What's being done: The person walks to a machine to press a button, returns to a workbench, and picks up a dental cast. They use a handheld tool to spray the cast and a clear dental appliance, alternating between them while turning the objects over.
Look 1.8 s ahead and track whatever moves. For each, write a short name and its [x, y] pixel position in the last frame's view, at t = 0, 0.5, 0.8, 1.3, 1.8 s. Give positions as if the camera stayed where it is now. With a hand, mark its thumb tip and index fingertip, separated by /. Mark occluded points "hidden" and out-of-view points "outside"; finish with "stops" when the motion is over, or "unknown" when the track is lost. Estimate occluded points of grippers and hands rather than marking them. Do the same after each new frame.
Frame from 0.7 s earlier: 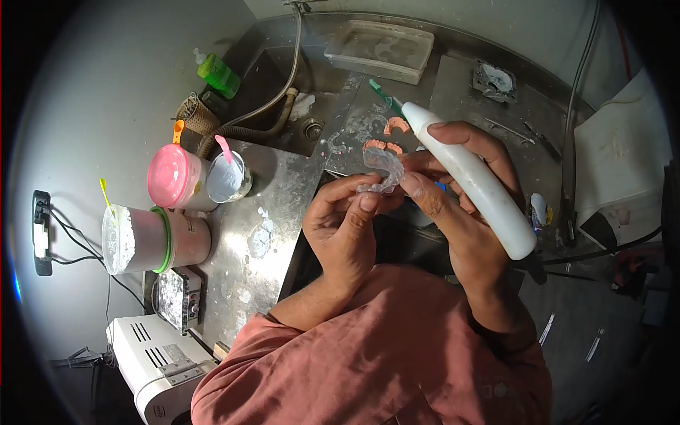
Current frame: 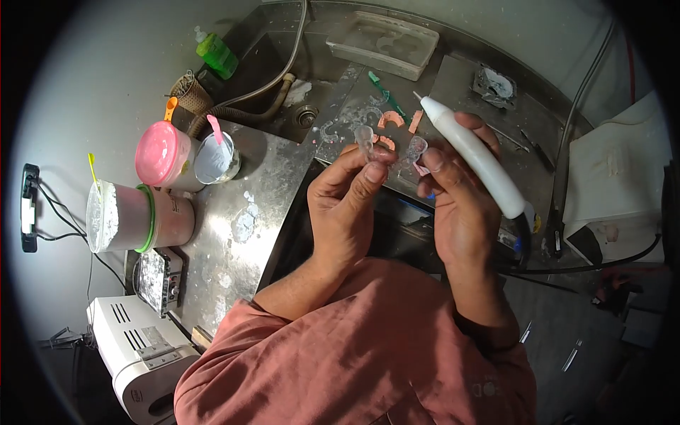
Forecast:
clear dental appliance: [387, 155] [409, 157] [384, 124] [362, 130] [360, 130]
white handheld steam sprayer: [476, 155] [491, 160] [484, 177] [436, 193] [440, 189]
left hand: [366, 168]/[381, 152] [404, 185]/[418, 167] [386, 152]/[391, 136] [366, 150]/[365, 136] [361, 151]/[362, 141]
right hand: [434, 160]/[459, 118] [447, 166]/[481, 119] [472, 163]/[472, 123] [406, 183]/[420, 152] [411, 175]/[423, 147]

